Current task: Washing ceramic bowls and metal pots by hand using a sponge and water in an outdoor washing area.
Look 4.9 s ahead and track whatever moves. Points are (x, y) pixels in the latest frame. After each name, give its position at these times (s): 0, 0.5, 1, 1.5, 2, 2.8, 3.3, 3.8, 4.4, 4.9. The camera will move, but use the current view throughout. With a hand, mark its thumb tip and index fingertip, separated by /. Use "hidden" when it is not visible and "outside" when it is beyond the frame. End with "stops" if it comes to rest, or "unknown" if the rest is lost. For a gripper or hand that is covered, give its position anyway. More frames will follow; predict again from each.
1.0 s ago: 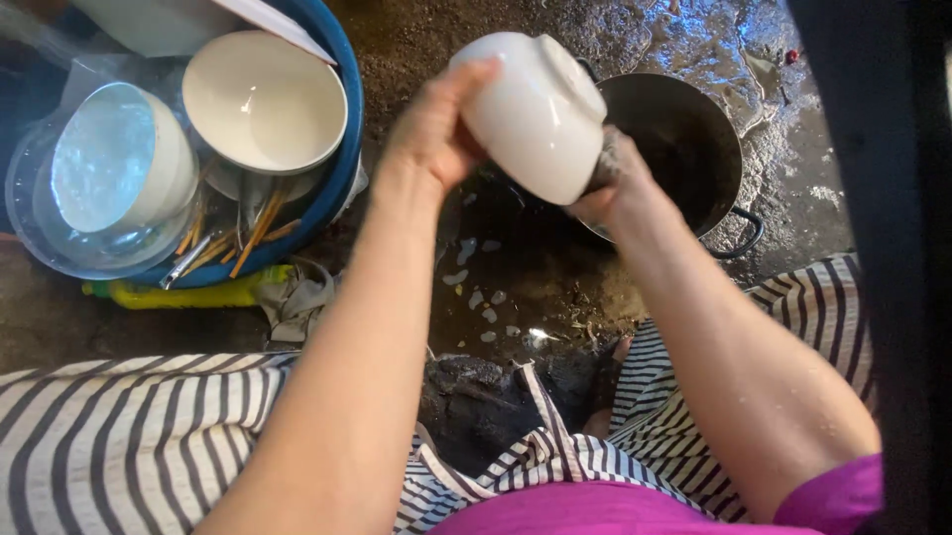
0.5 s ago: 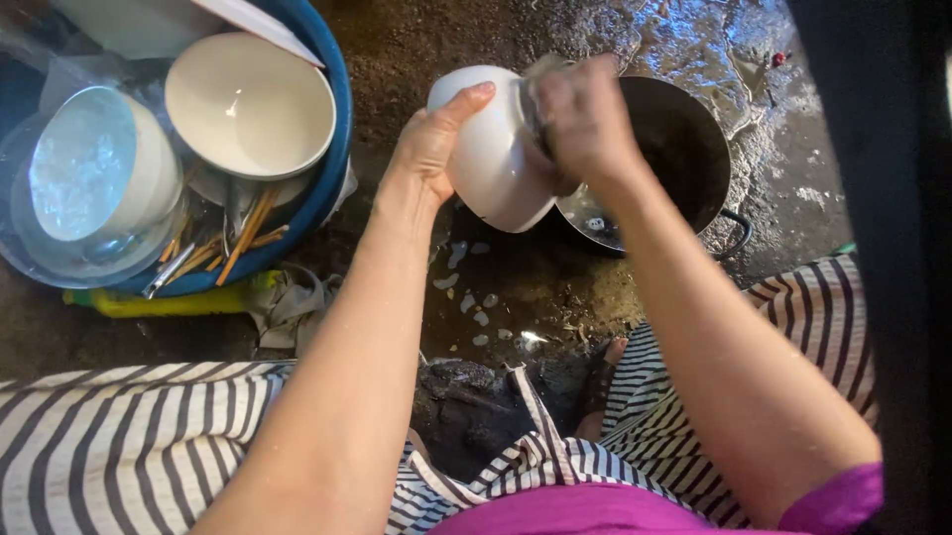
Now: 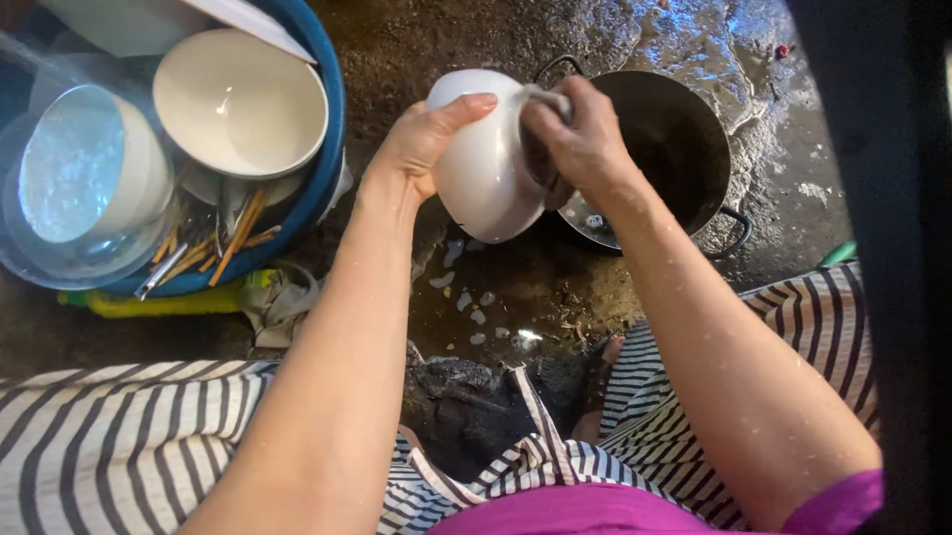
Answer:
white ceramic bowl: (488, 156) (479, 147) (500, 163) (505, 124) (506, 191) (459, 120) (476, 129) (433, 125) (411, 77) (384, 51)
grey dishcloth: (540, 137) (531, 143) (572, 137) (558, 176) (519, 109) (513, 139) (534, 132) (499, 233) (476, 212) (464, 187)
left hand: (485, 105)/(495, 98) (479, 93)/(483, 83) (532, 148)/(534, 124) (486, 74)/(488, 80) (492, 88)/(514, 124) (437, 55)/(437, 59) (495, 70)/(494, 70) (396, 39)/(410, 51) outside/(355, 5) (284, 39)/(215, 61)
right hand: (530, 111)/(543, 112) (525, 100)/(538, 106) (560, 58)/(551, 72) (571, 150)/(540, 141) (529, 64)/(523, 59) (529, 108)/(524, 97) (553, 85)/(543, 72) (496, 177)/(492, 182) (448, 134)/(489, 94) (444, 105)/(433, 103)

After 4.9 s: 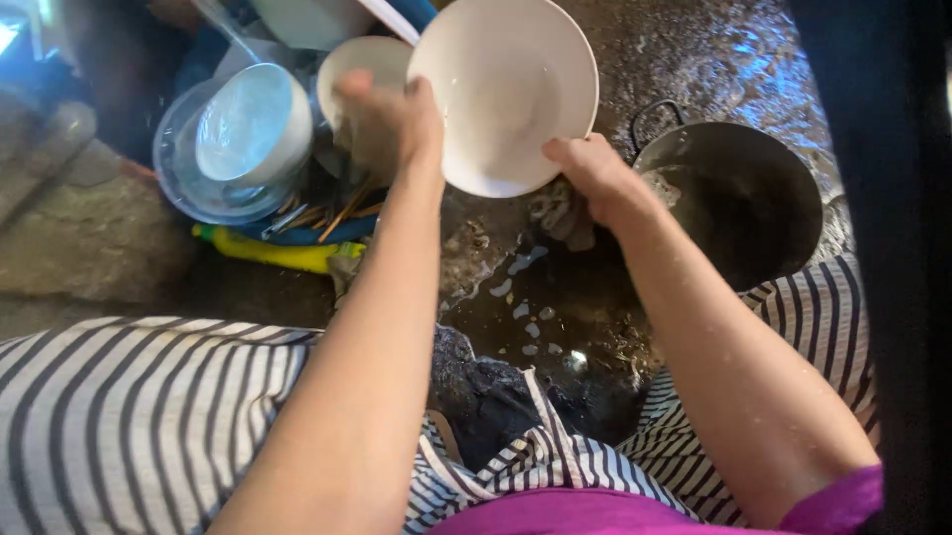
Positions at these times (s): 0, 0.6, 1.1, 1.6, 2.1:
white ceramic bowl: (503, 95) (327, 140) (185, 126) (183, 105) (172, 137)
grey dishcloth: (562, 213) (441, 220) (441, 220) (415, 236) (448, 252)
left hand: (427, 78)/(370, 90) (299, 168)/(306, 145) (109, 152)/(169, 141) (138, 84)/(161, 122) (125, 120)/(136, 166)
right hand: (546, 145)/(536, 142) (449, 121)/(425, 171) (415, 170)/(411, 195) (436, 205)/(429, 223) (456, 212)/(445, 230)

